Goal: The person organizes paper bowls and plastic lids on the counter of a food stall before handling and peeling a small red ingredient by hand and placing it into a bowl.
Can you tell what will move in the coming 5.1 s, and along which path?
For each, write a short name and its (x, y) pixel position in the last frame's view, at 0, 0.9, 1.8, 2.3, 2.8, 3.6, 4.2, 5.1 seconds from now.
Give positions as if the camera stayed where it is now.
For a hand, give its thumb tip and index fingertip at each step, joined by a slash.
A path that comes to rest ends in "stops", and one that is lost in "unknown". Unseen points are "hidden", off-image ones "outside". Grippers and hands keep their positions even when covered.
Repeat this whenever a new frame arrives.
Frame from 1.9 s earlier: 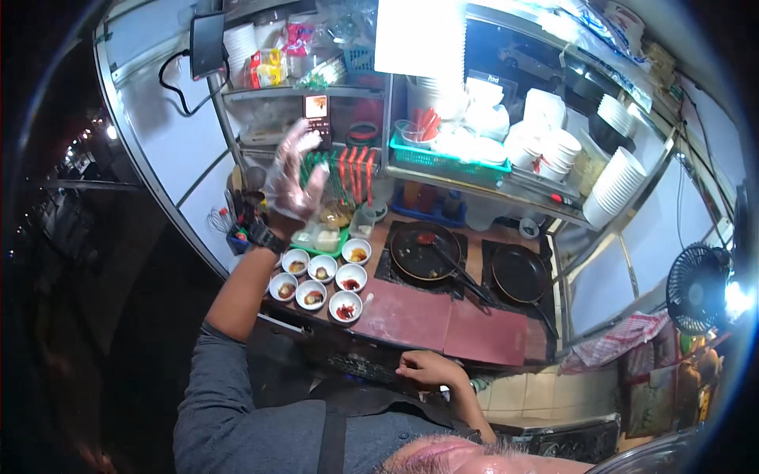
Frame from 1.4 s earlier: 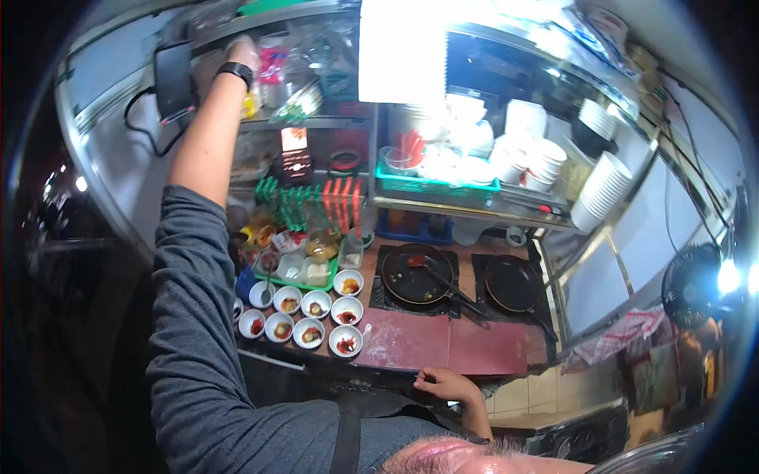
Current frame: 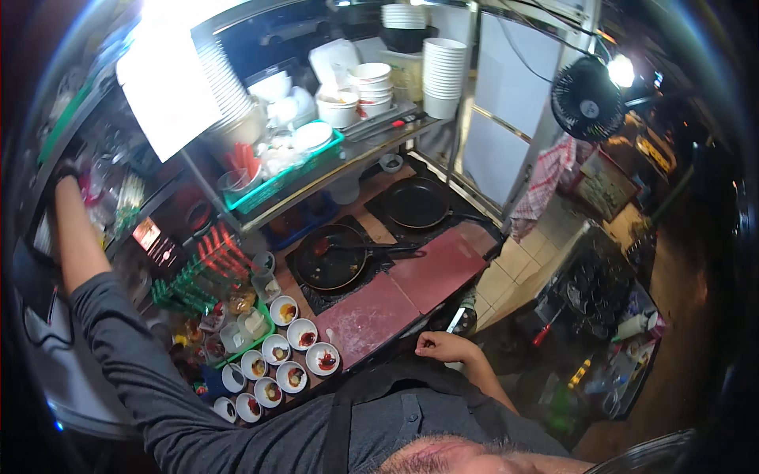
stack of clear plastic lids: hidden hidden hidden (77, 220) (205, 366) (267, 424) (269, 428) (239, 404)
tall stack of small white paper bowls: (45, 251) (45, 251) (45, 251) (45, 251) (45, 251) hidden hidden (62, 222)
left hand: (73, 136)/(69, 135) (60, 138)/(59, 138) (60, 154)/(61, 152) (73, 247)/(74, 239) (177, 380)/(179, 354) (253, 435)/(248, 426) (256, 437)/(250, 430) (224, 415)/(218, 405)
right hand: (417, 354)/(421, 351) (428, 349)/(433, 347) (432, 341)/(437, 339) (423, 333)/(426, 330) (268, 297)/(259, 288) (67, 233)/(39, 216) (67, 230)/(46, 211) (62, 210)/(62, 202)

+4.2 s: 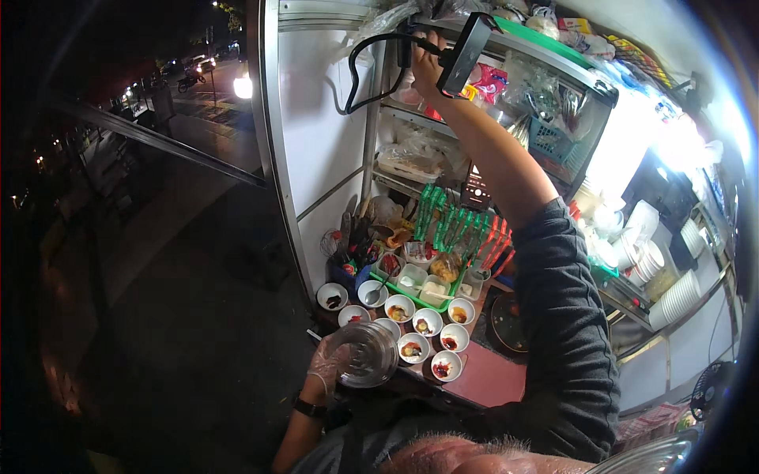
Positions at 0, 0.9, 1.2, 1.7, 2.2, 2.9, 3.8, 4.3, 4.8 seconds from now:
stack of clear plastic lids: (363, 353) (382, 318) (399, 300) (395, 293) (384, 279) (433, 308) (504, 375) (503, 365) (529, 381)
tall stack of small white paper bowls: hidden (429, 61) (461, 54) (488, 65) (494, 85) (588, 252) (544, 383) (533, 382) hidden
left hand: (347, 346)/(345, 335) (361, 309)/(360, 297) (379, 289)/(378, 276) (377, 284)/(374, 273) (363, 277)/(360, 268) (416, 290)/(422, 256) (491, 372)/(498, 375) (494, 357)/(495, 343) (519, 380)/(521, 350)
right hand: (407, 66)/(416, 34) (437, 56)/(438, 51) (464, 71)/(471, 65) (466, 78)/(483, 79) (474, 105)/(493, 103) (567, 291)/(588, 281) (537, 393)/(542, 387) (511, 403)/(522, 390) (543, 397)/(561, 376)

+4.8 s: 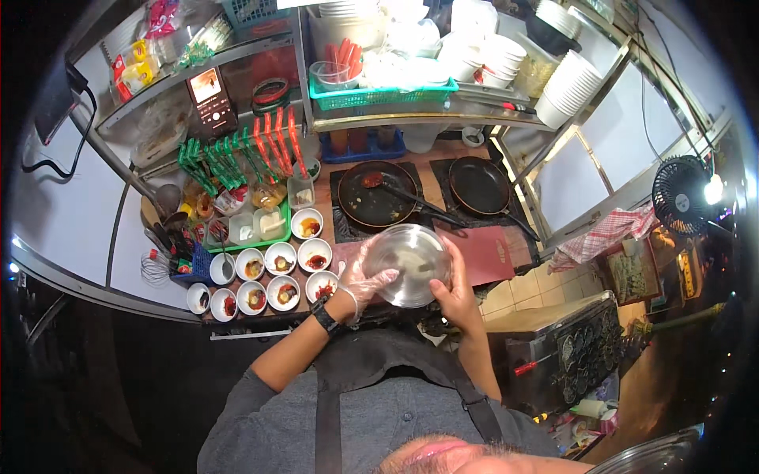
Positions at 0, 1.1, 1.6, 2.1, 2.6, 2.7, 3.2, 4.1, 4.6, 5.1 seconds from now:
stack of clear plastic lids: (407, 265) (274, 325) (263, 328) (272, 327) (266, 330) (269, 329) (269, 329) (262, 341) (263, 341) (237, 329)
left hand: (394, 270)/(380, 233) (273, 339)/(259, 311) (261, 343)/(248, 320) (270, 341)/(255, 318) (266, 344)/(251, 322) (267, 342)/(253, 320) (267, 342)/(253, 322) (263, 353)/(246, 337) (266, 354)/(245, 336) (221, 342)/(211, 314)
right hand: (432, 279)/(446, 238) (144, 13)/(139, 4) (150, 15)/(147, 4) (166, 5)/outside (142, 30)/(148, 10) (148, 27)/(155, 5) (141, 29)/(147, 11) (121, 30)/(125, 17) (125, 24)/(125, 17) (155, 27)/(143, 23)

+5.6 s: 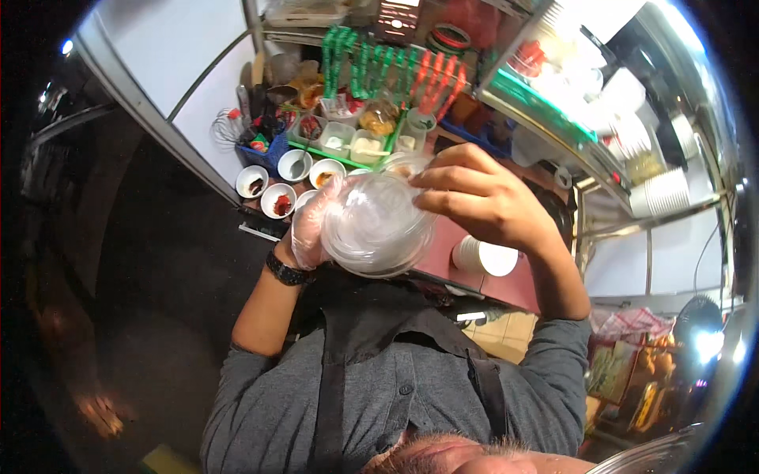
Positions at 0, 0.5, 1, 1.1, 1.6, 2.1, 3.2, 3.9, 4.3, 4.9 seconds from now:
stack of clear plastic lids: (376, 224) (425, 257) (437, 237) (433, 238) (414, 253) (429, 212) (397, 216) (324, 199) (311, 213) (274, 205)
left hand: (337, 175)/(375, 178) (399, 216)/(423, 218) (402, 221)/(429, 220) (403, 223)/(424, 217) (390, 226)/(414, 231) (402, 215)/(407, 188) (365, 239)/(386, 198) (312, 218)/(319, 183) (303, 232)/(301, 192) (268, 224)/(263, 190)
right hand: (443, 212)/(426, 196) (463, 313)/(451, 236) (454, 246)/(471, 205) (451, 248)/(464, 209) (435, 263)/(442, 221) (437, 212)/(449, 194) (425, 218)/(443, 181) unknown

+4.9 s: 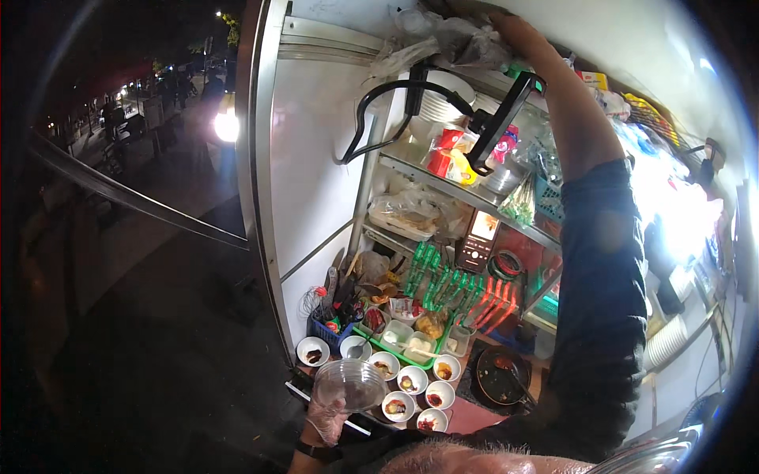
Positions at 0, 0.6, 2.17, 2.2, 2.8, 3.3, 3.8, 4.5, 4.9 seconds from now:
stack of clear plastic lids: (350, 386) (358, 389) (359, 406) (361, 405) (347, 413) (350, 415) (349, 422) (355, 417) (365, 417)
left hand: (345, 401)/(338, 369) (350, 404)/(342, 374) (357, 423)/(339, 396) (358, 422)/(341, 395) (346, 430)/(332, 399) (354, 431)/(341, 402) (347, 436)/(330, 410) (346, 429)/(335, 408) (363, 432)/(348, 407)
right hand: (494, 22)/(495, 19) (500, 30)/(504, 27) (448, 104)/(445, 99) (448, 104)/(445, 99) (430, 102)/(431, 96) (476, 93)/(475, 92) (466, 91)/(475, 84) (481, 94)/(490, 75) (482, 107)/(490, 86)

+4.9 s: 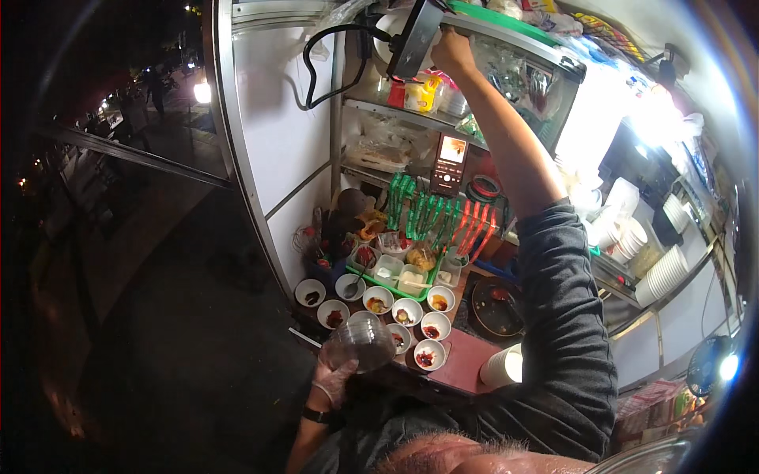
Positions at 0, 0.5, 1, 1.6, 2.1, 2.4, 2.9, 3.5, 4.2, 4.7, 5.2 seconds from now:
stack of clear plastic lids: (359, 345) (404, 187) (409, 142) (415, 144) (418, 147) (393, 152) (350, 226) (414, 301) (336, 350) (342, 343) (343, 345)
short stack of large white paper bowls: (401, 38) (412, 41) (434, 53) (472, 81) (590, 219) (616, 303) (572, 406) (559, 358) hidden hidden hidden
left hand: (357, 360)/(343, 336) (379, 197)/(398, 163) (410, 144)/(412, 123) (414, 146)/(414, 122) (398, 145)/(406, 125) (374, 168)/(384, 147) (344, 242)/(330, 218) (390, 317)/(384, 293) (328, 366)/(318, 350) (333, 358)/(321, 344) (334, 361)/(324, 348)
right hand: (440, 45)/(446, 26) (440, 49)/(447, 36) (443, 63)/(451, 52) (488, 78)/(485, 60) (588, 203)/(577, 190) (603, 310)/(586, 299) (573, 421)/(578, 421) (570, 282)/(570, 277) (417, 43)/(417, 42) (427, 37)/(426, 39) (419, 47)/(418, 47)

